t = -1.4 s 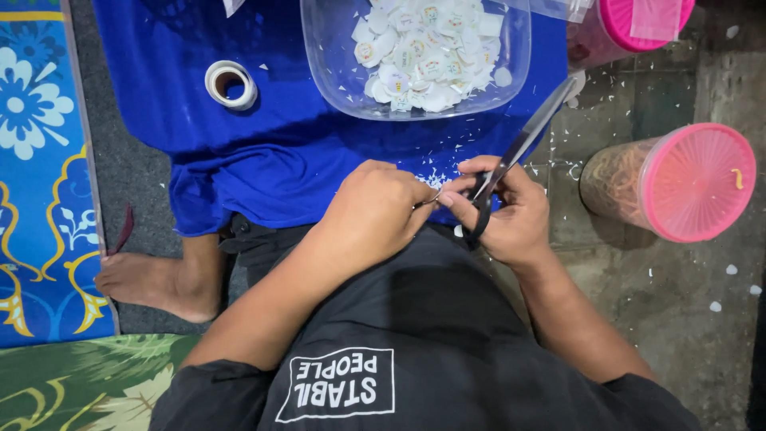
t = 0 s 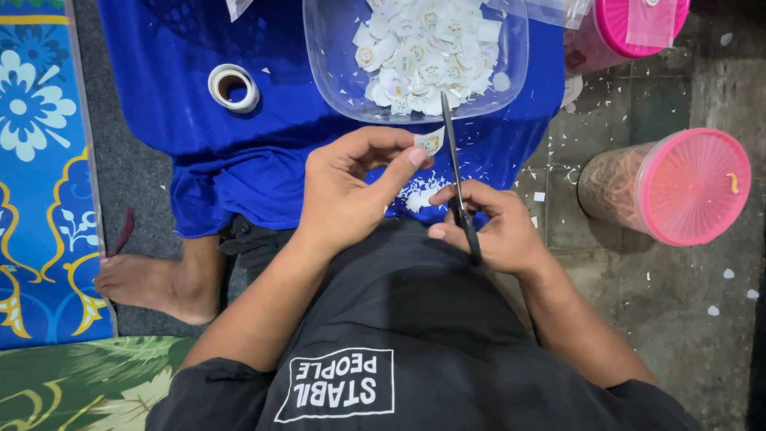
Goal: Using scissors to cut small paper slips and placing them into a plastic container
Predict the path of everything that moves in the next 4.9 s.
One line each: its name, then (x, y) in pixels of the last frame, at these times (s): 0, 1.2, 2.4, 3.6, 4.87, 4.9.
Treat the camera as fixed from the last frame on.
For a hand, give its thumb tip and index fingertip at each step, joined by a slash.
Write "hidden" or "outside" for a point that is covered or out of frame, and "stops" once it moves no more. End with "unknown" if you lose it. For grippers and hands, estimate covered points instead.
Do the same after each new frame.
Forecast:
black-handled scissors: (458, 194) (448, 205) stops
small printed paper slip: (429, 142) (422, 149) (423, 151) (412, 148) stops
left hand: (424, 154)/(422, 139) (413, 152)/(412, 138) (412, 148)/(417, 133) (410, 148)/(399, 114) (415, 149)/(396, 109) (416, 149)/(394, 109)
right hand: (431, 233)/(439, 203) (428, 261)/(425, 223) stops

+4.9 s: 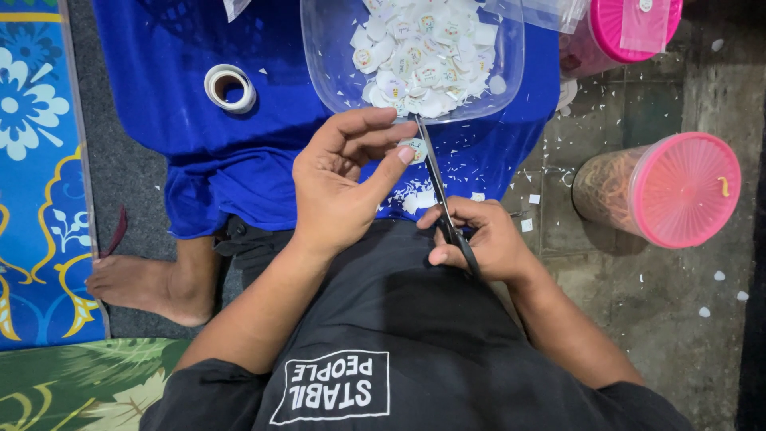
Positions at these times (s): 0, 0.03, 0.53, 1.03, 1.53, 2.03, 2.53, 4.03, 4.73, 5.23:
black-handled scissors: (443, 208) (443, 208) (450, 202) (511, 170) (539, 180) (529, 171) (456, 198) (446, 211) (451, 217) (449, 219)
small printed paper slip: (413, 151) (413, 151) (419, 154) (451, 193) (462, 190) (452, 184) (420, 151) (414, 150) (411, 169) (406, 175)
left hand: (413, 151)/(394, 111) (414, 151)/(393, 111) (415, 156)/(385, 119) (445, 199)/(446, 165) (461, 197)/(458, 169) (444, 188)/(449, 187) (417, 150)/(424, 149) (409, 154)/(406, 156) (406, 170)/(404, 172) (406, 177)/(401, 178)
right hand: (427, 262)/(424, 226) (427, 262)/(424, 226) (430, 253)/(429, 217) (445, 205)/(463, 168) (459, 203)/(489, 170) (451, 198)/(475, 171) (432, 251)/(428, 207) (432, 262)/(427, 234) (439, 269)/(434, 237) (436, 275)/(435, 240)

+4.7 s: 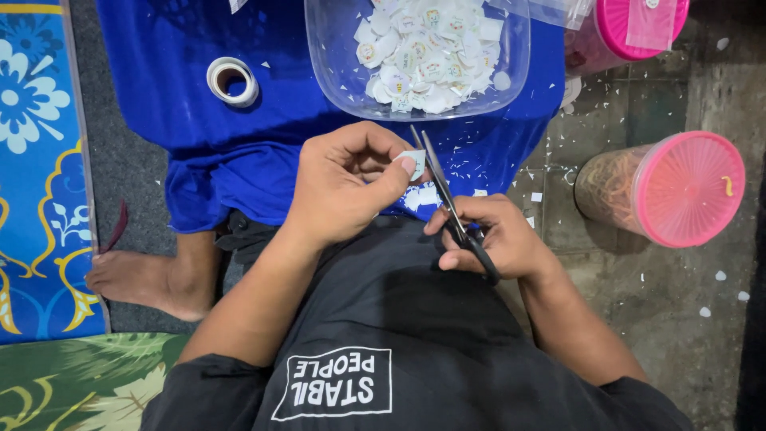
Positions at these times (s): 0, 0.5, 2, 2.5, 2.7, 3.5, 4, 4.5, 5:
black-handled scissors: (451, 213) (450, 215) (491, 178) (512, 168) (510, 169) (518, 169) (520, 169) (504, 165) (497, 170)
left hand: (407, 166)/(405, 167) (407, 173)/(402, 173) (450, 174)/(459, 138) (446, 215)/(453, 194) (443, 213)/(449, 194) (428, 190)/(428, 189) (445, 199)/(439, 174) (436, 200)/(443, 170) (438, 201)/(446, 175)
right hand: (440, 266)/(434, 233) (436, 272)/(435, 236) (466, 190)/(467, 182) (485, 174)/(487, 167) (483, 176)/(483, 170) (489, 178)/(491, 170) (460, 205)/(477, 173) (451, 195)/(468, 172) (449, 196)/(467, 171)

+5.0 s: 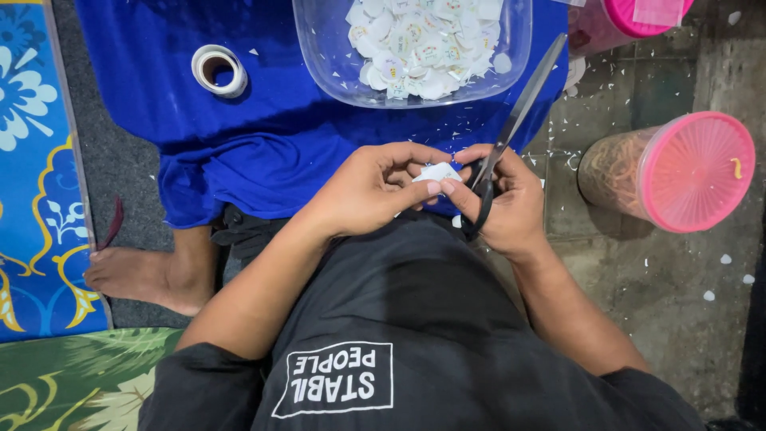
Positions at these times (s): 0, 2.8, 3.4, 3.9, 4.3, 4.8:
black-handled scissors: (494, 156) (506, 151) (522, 136) (515, 144) (466, 179) (455, 182)
small printed paper slip: (438, 176) (458, 170) (469, 155) (442, 100) (434, 91) (430, 89)
left hand: (432, 188)/(441, 162) (389, 417)/(305, 381) (450, 164)/(459, 140) (432, 113)/(428, 99) (426, 98)/(420, 90) (431, 104)/(422, 79)
right hand: (445, 184)/(463, 157) (456, 179)/(469, 153) (459, 175)/(479, 141) (450, 185)/(467, 146) (429, 235)/(432, 183) (421, 227)/(425, 187)

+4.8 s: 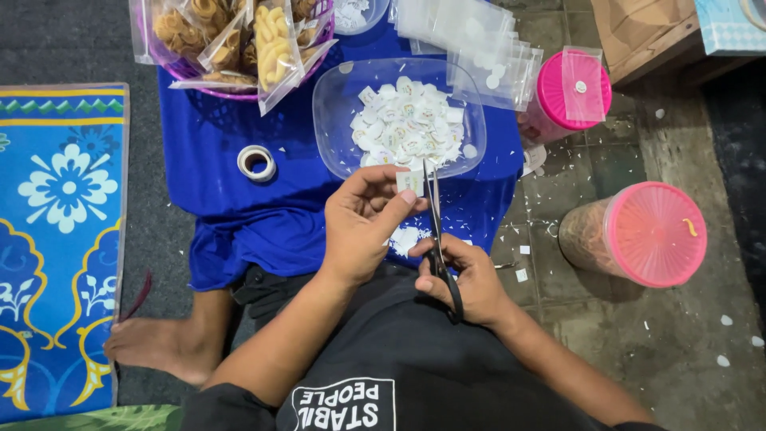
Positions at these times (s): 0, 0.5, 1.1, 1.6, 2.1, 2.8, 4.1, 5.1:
small printed paper slip: (409, 183) (403, 181) (397, 178) (393, 187) (389, 192) (390, 198) (392, 191) (390, 198)
left hand: (411, 193)/(404, 177) (395, 189)/(400, 187) (392, 185)/(394, 181) (388, 189)/(390, 187) (387, 193)/(387, 195) (391, 202)/(391, 201) (388, 188)/(389, 177) (387, 193)/(381, 184)
right hand: (414, 285)/(415, 255) (417, 283)/(416, 255) (416, 284)/(417, 254) (413, 293)/(413, 261) (415, 299)/(413, 267) (422, 303)/(418, 275) stops

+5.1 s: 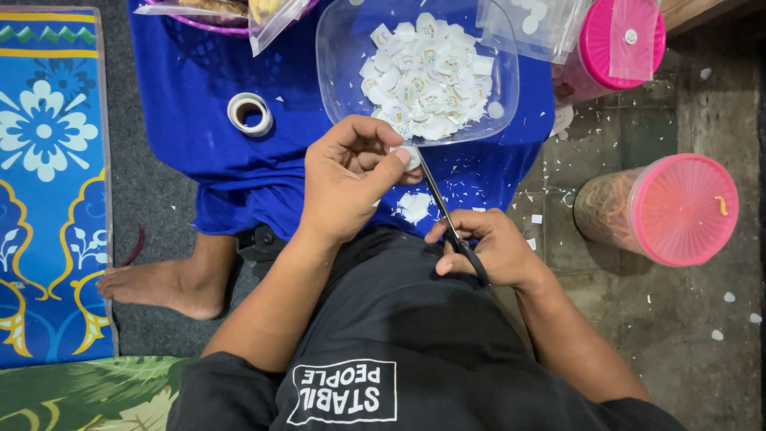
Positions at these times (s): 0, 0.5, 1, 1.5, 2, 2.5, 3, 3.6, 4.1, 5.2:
black-handled scissors: (449, 221) (450, 218) (449, 216) (451, 215) (449, 215) (447, 207) (448, 206) (445, 209) (446, 211) (452, 208)
small printed paper slip: (407, 157) (416, 147) (411, 145) (413, 147) (415, 144) (411, 136) (410, 141) (412, 143) (412, 141) (421, 142)
left hand: (405, 151)/(398, 139) (409, 144)/(406, 129) (410, 148)/(409, 125) (409, 147)/(397, 124) (409, 147)/(396, 130) (402, 137)/(398, 127) (401, 137)/(405, 117) (404, 141)/(392, 126) stops
right hand: (437, 273)/(433, 241) (435, 262)/(434, 233) (434, 261)/(434, 232) (436, 264)/(432, 234) (433, 261)/(430, 231) (431, 254)/(430, 226) (434, 258)/(430, 226) (432, 258)/(429, 229) (430, 266)/(427, 231) (435, 258)/(435, 228)

